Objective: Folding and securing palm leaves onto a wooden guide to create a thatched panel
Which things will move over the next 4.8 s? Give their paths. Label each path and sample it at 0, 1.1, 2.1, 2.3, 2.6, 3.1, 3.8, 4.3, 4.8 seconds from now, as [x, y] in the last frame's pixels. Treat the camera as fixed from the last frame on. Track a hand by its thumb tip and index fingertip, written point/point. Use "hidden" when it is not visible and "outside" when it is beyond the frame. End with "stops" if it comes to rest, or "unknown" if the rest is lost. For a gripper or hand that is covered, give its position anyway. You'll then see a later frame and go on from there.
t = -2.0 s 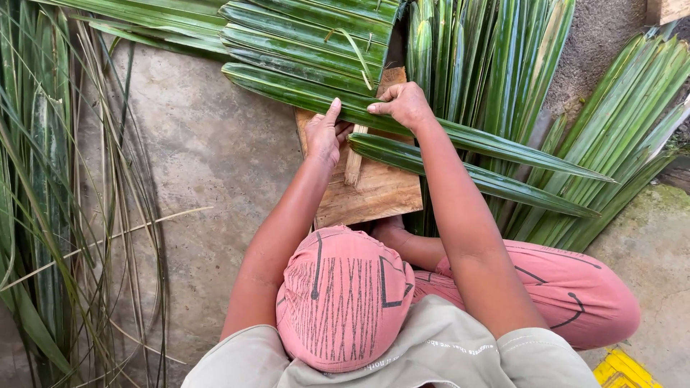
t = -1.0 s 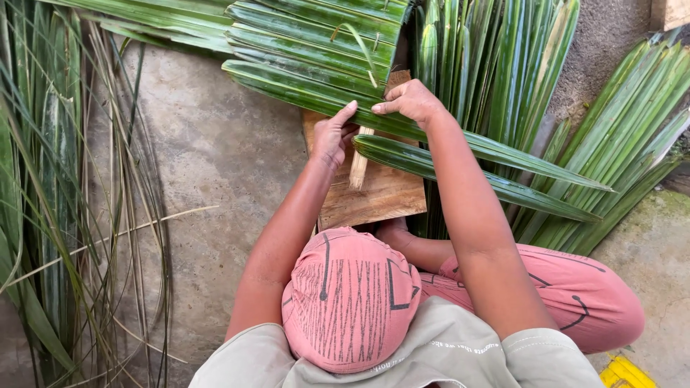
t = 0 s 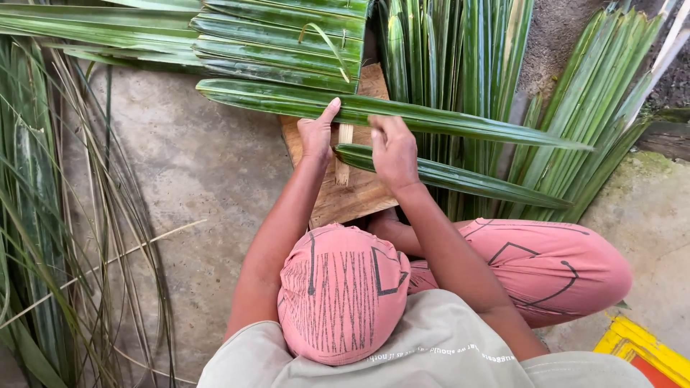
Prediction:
long green palm leaf: [356, 110] [358, 110] [344, 103] [328, 105] [287, 98] [285, 104] [280, 100] [279, 104] [280, 106]
left hand: [342, 94]/[330, 103] [345, 94]/[334, 100] [335, 110]/[339, 138] [296, 113]/[320, 103] [173, 98]/[184, 89] [329, 85]/[314, 100] [332, 84]/[317, 94] [330, 86]/[315, 96] [320, 87]/[307, 107]
right hand: [375, 132]/[367, 122] [359, 118]/[375, 107] [346, 99]/[350, 101] [339, 98]/[343, 99] [341, 101]/[345, 101] [342, 102]/[348, 99] [351, 84]/[358, 79] [358, 86]/[363, 86] [357, 119]/[353, 128]

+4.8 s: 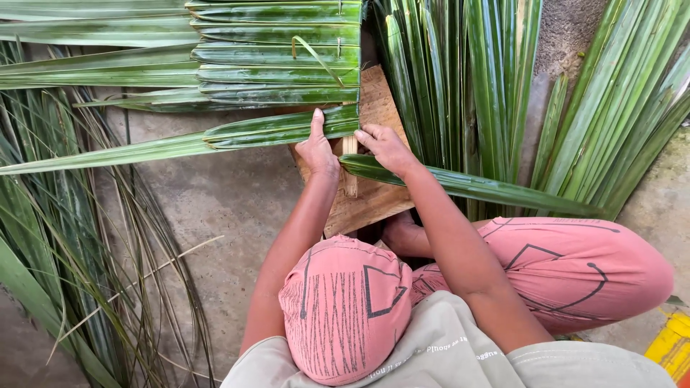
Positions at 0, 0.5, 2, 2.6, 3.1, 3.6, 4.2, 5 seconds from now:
long green palm leaf: [275, 130] [277, 128] [270, 113] [273, 107] stops
long green palm leaf: [469, 186] [469, 186] [469, 186] [415, 190] [363, 190] [355, 199] [359, 201] [356, 134]
long green palm leaf: hidden hidden hidden hidden hidden [349, 165] [400, 185] [402, 212]
left hand: [317, 102]/[308, 122] [316, 93]/[308, 113] [328, 86]/[313, 101] [278, 132]/[292, 140] [343, 162]/[327, 150] [325, 178]/[311, 163] [297, 187]/[290, 186] [265, 116]/[266, 127]
right hand: [357, 131]/[354, 140] [356, 122]/[351, 128] [371, 106]/[382, 119] [412, 188]/[420, 173] [366, 185]/[368, 175] [370, 181]/[371, 179] [385, 182]/[384, 177] [365, 134]/[370, 121]

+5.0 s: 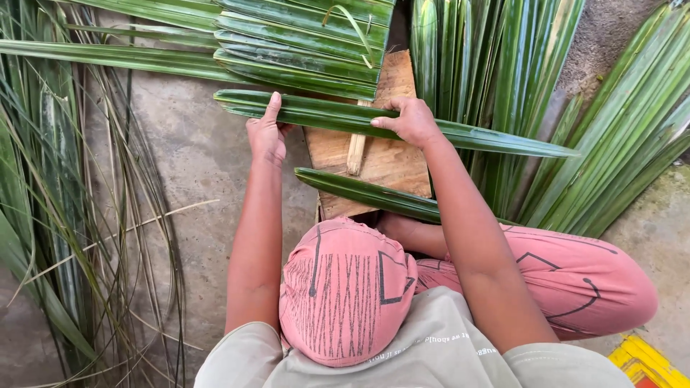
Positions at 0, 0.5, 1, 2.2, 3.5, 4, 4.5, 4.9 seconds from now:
long green palm leaf: [372, 121] [372, 120] [369, 122] [369, 122] [379, 124] [355, 116] [295, 115] [286, 113]
left hand: [275, 92]/[274, 104] [277, 89]/[276, 103] [316, 108]/[317, 124] [359, 105]/[346, 107] [354, 110]/[346, 109] [350, 122]/[353, 152] [227, 106]/[246, 98] [348, 99]/[327, 99]
right hand: [373, 125]/[380, 113] [373, 123]/[379, 111] [370, 125]/[374, 110] [375, 126]/[377, 110] [360, 122]/[373, 125] [358, 108]/[360, 109] [356, 110]/[361, 109] [358, 102]/[361, 106]

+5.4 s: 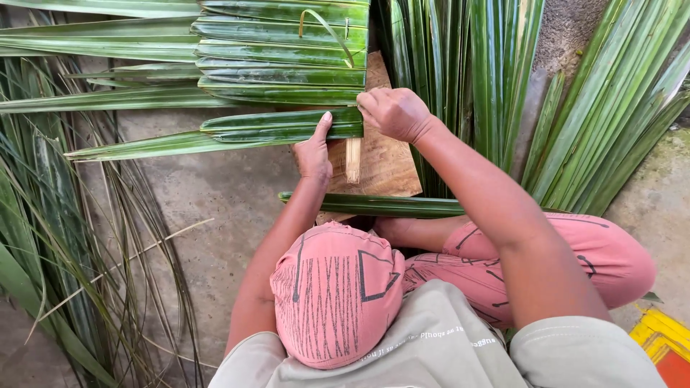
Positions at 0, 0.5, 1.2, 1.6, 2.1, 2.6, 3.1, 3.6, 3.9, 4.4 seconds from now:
long green palm leaf: [275, 127] [275, 127] [278, 128] [272, 121] [269, 111] [271, 108] [269, 108] [271, 112] stops
thatched palm panel on wooden stick: [284, 40] [284, 40] [284, 40] [284, 40] [275, 44] [272, 52] [269, 50] stops
left hand: [331, 109]/[311, 112] [329, 110]/[309, 109] [330, 102]/[318, 111] [328, 93]/[315, 104] [333, 86]/[319, 101] [331, 85]/[315, 92] [326, 87]/[314, 92] [328, 88]/[316, 96] [321, 86]/[310, 103] [318, 83]/[312, 102]
right hand: [362, 105]/[363, 97] [367, 105]/[379, 106] [364, 124]/[355, 134] [360, 121]/[356, 129] [339, 84]/[350, 77] [336, 95]/[347, 80] [355, 91]/[355, 92] [334, 80]/[339, 76] [336, 83]/[342, 75] [331, 85]/[336, 84]

